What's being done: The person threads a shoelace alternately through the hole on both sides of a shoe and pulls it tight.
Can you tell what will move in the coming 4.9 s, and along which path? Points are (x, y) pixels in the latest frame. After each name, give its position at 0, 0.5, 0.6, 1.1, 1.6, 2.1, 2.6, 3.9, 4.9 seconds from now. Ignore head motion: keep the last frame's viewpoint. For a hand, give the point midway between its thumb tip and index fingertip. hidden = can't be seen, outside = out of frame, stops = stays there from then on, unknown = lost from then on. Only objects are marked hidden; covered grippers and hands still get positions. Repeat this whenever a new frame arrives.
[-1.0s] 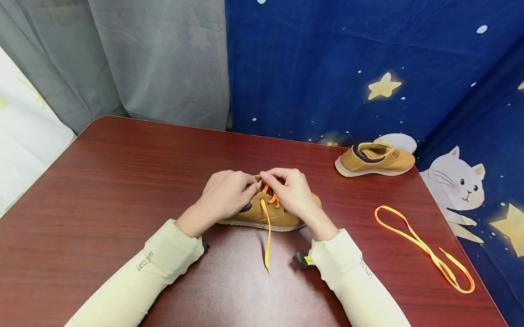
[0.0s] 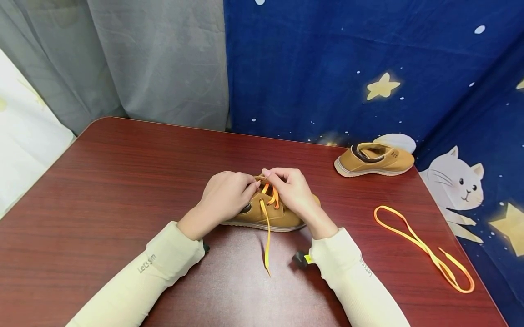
left hand: (251, 189) (248, 191) (248, 192) (251, 178) stops
right hand: (257, 176) (255, 180) (255, 179) (258, 175) (260, 171) (257, 177) (263, 168) (260, 168) (273, 147)

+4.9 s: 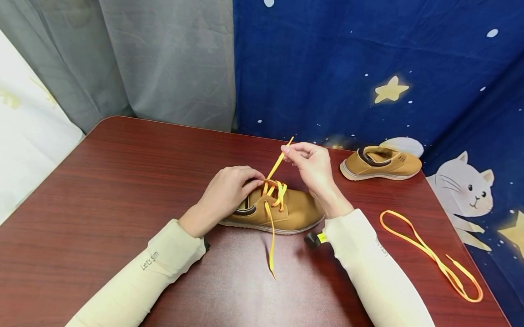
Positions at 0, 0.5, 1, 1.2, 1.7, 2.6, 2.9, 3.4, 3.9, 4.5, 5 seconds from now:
tan shoe: (269, 212) (268, 212) (268, 212) (269, 212) (269, 212) (269, 211) (268, 210) (263, 201) stops
left hand: (259, 181) (259, 182) (259, 182) (259, 182) (258, 182) (258, 182) (259, 183) (261, 182) (279, 173) (317, 170) (337, 174)
right hand: (279, 149) (287, 138) (289, 151) (292, 162) (293, 186) (327, 182) (339, 175) (354, 164) (357, 165) (359, 160) (361, 160)

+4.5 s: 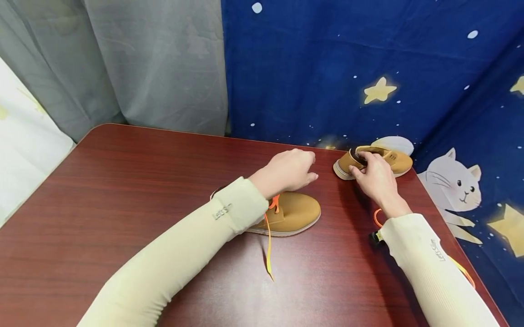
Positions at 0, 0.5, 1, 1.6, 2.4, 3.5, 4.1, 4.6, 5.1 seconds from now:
tan shoe: (373, 162) (376, 161) (377, 165) (367, 172) (359, 176) (354, 206) (289, 250) (264, 257) (263, 255)
left hand: (310, 171) (330, 174) (341, 173) (344, 173) (339, 179) (326, 208) (260, 252) (226, 258) (225, 251)
right hand: (351, 160) (353, 160) (350, 168) (359, 168) (359, 175) (362, 207) (305, 249) (277, 259) (280, 253)

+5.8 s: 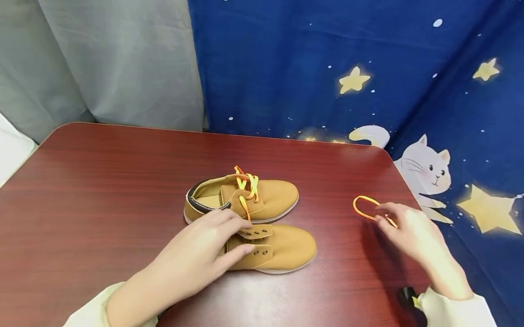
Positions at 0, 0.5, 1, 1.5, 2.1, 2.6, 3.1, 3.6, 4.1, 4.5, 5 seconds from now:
yellow-orange shoelace: (370, 210) (370, 210) (370, 210) (388, 222) (371, 206) (349, 209) (334, 230) (329, 246) (329, 248) stops
left hand: (246, 240) (258, 252) (257, 250) (257, 249) (257, 246) (257, 245) (253, 248) (255, 243) (251, 246) stops
right hand: (371, 215) (413, 217) (427, 242) (422, 241) (400, 214) (349, 224) (293, 255) (270, 270) stops

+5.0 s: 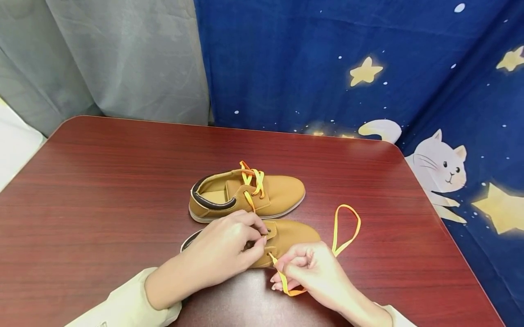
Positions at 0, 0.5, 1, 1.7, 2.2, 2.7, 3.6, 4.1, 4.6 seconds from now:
yellow-orange shoelace: (334, 251) (333, 252) (301, 285) (330, 245) (298, 271) (293, 269) (265, 249) (280, 264) (286, 268)
left hand: (257, 246) (260, 259) (262, 254) (272, 242) (272, 250) (268, 235) (229, 192) (274, 244) (267, 251)
right hand: (274, 272) (266, 269) (273, 259) (269, 262) (275, 237) (264, 231) (264, 228) (266, 225) (266, 223)

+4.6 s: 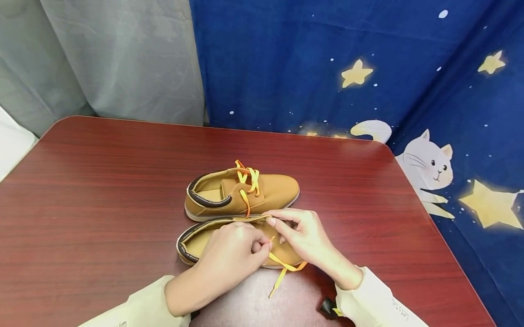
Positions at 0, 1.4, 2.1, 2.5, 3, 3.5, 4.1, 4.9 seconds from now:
yellow-orange shoelace: (281, 263) (278, 261) (278, 262) (277, 262) (266, 255) (262, 248) stops
left hand: (262, 247) (254, 236) (256, 236) (258, 239) (251, 221) stops
right hand: (261, 220) (259, 224) (258, 222) (257, 221) (257, 218) (257, 213) (254, 222) (259, 210)

